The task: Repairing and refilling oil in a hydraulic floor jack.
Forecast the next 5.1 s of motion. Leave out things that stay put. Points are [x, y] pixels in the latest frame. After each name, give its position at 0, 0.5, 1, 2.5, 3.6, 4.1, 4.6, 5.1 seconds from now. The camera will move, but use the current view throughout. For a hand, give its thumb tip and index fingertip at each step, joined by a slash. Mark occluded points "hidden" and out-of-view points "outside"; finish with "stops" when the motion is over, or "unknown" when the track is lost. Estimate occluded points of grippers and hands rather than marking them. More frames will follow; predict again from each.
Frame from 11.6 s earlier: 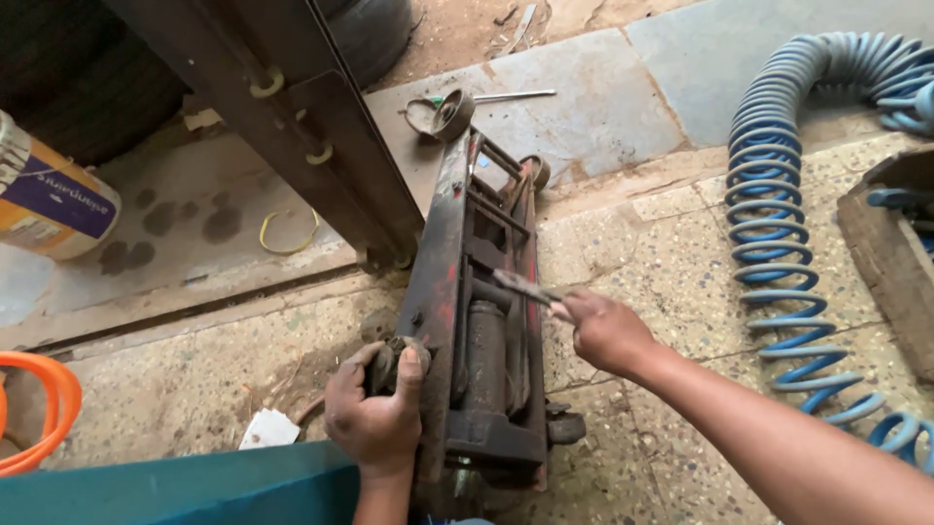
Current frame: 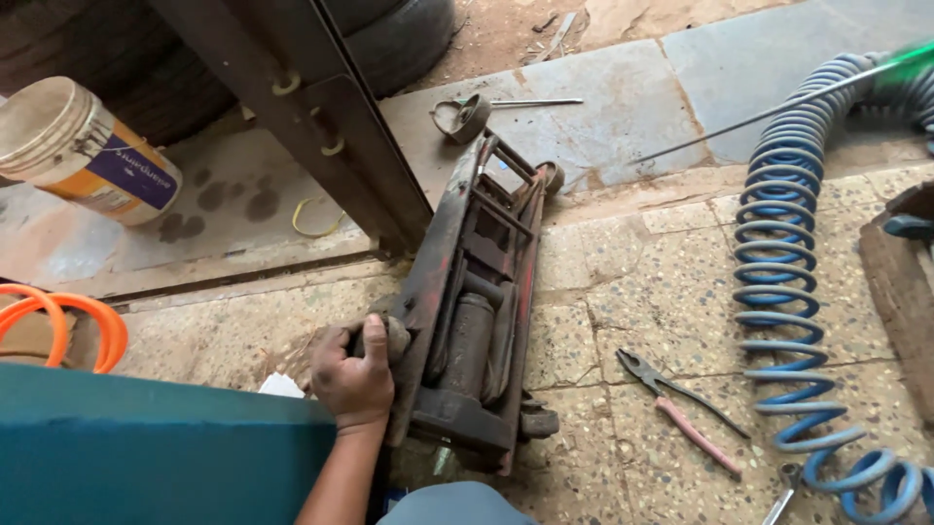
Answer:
long green-handled screwdriver: hidden [560, 268] [561, 268] [566, 270] [553, 276] [558, 281] [550, 280] [565, 306]
left hand: [376, 318]/[367, 328] [374, 325]/[366, 332] [375, 326]/[367, 331] [372, 324]/[366, 331] [534, 293]/[529, 248] [556, 283]/[555, 289] [553, 288]/[554, 286] [567, 314]/[575, 305]

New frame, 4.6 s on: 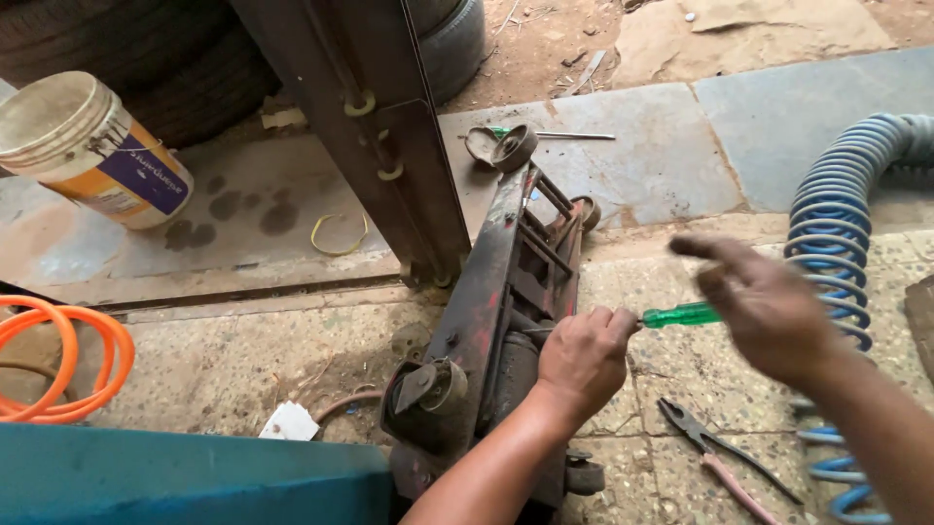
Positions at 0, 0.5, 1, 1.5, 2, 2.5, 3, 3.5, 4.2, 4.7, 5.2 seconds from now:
rusty hydraulic floor jack: [499, 335] [499, 335] [499, 335] [499, 335] [499, 335] [506, 338] [507, 335] [501, 327] [630, 322] [686, 346] [696, 354]
pliers with one pink handle: [715, 452] [715, 452] [715, 452] [715, 452] [715, 452] [715, 452] [715, 452] [715, 452] [735, 445] outside outside
long green-handled screwdriver: [630, 321] [644, 349] [649, 344] [648, 320] [699, 292] outside outside stops
left hand: [631, 329]/[630, 327] [641, 356]/[649, 348] [640, 350]/[649, 341] [627, 333]/[637, 334] [617, 328]/[606, 298] [405, 351]/[417, 346] [380, 351]/[411, 342] unknown
right hand: [706, 273]/[682, 248] [674, 367]/[677, 322] [678, 366]/[682, 341] [709, 270]/[692, 261] [726, 302]/[721, 290] [932, 440]/outside [558, 429]/[577, 408] [573, 408]/[586, 391] [697, 457]/[718, 410] [865, 501]/[828, 469] [830, 414]/[802, 417]

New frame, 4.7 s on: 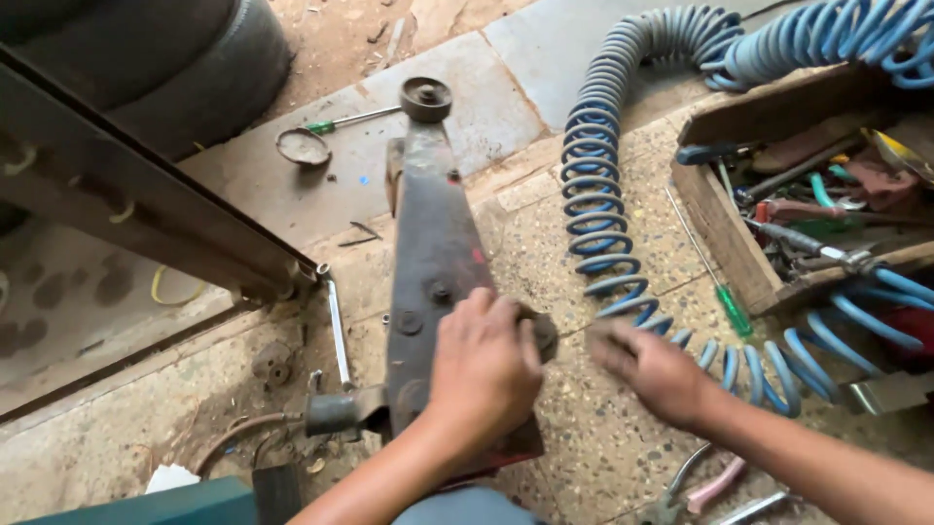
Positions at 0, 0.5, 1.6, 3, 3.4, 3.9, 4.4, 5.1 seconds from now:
rusty hydraulic floor jack: [442, 292] [449, 297] [487, 286] [480, 304] stops
small steel hex nut: [387, 318] [387, 318] [387, 318] [380, 319] [384, 327] [389, 338] [406, 334] [432, 328]
left hand: [526, 328]/[519, 319] [477, 354]/[450, 295] [456, 357]/[456, 338] [390, 327]/[383, 319] [394, 342]/[399, 343] [402, 351]/[393, 345] [405, 345]/[402, 348] [441, 335]/[443, 329]
right hand: [600, 370]/[589, 351] [543, 311]/[537, 320] [631, 309]/[627, 316] [534, 292]/[547, 288] [481, 327]/[491, 330] [493, 325]/[502, 331] stops

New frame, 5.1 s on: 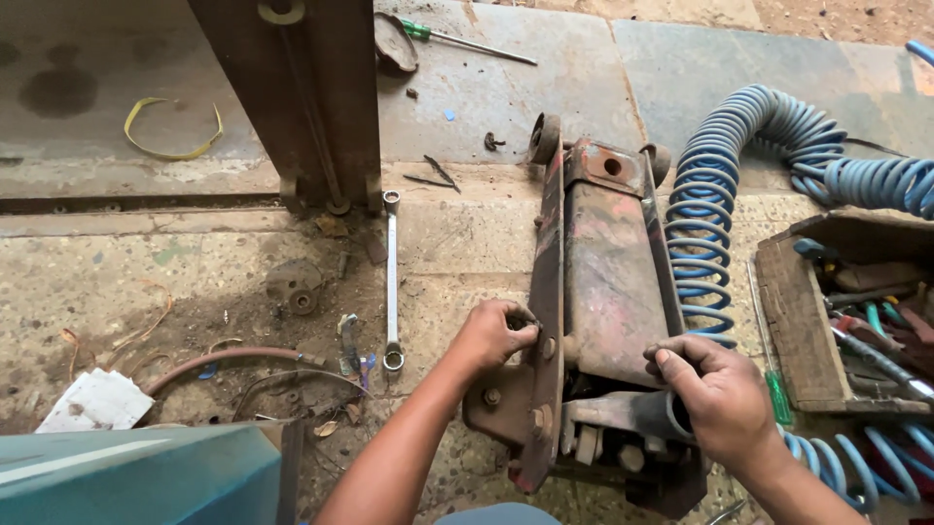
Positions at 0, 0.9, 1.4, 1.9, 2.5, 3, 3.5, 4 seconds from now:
left hand: [534, 333]/[531, 326] [519, 340]/[525, 323] [512, 326]/[517, 315] [526, 323]/[534, 317] [536, 332]/[537, 311] [539, 328]/[536, 317] [539, 317]/[523, 315] [535, 328]/[532, 316]

